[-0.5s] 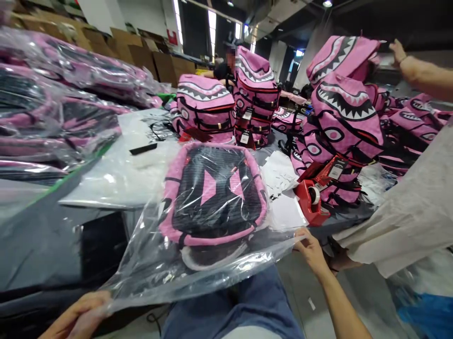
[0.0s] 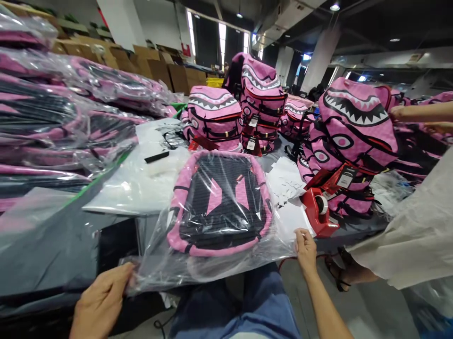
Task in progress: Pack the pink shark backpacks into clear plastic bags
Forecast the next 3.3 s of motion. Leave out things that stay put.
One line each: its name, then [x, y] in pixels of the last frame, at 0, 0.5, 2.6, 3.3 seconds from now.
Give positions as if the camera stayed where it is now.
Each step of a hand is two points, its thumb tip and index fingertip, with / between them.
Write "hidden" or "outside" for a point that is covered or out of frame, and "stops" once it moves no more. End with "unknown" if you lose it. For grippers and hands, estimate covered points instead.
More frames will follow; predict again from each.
clear plastic bag: [216, 221] [216, 221] [212, 212] [209, 218]
left hand: [126, 269]/[133, 270] [222, 262]/[209, 260] unknown
right hand: [297, 231]/[295, 233] [298, 229]/[295, 231] [323, 231]/[328, 246] [250, 226]/[255, 217]

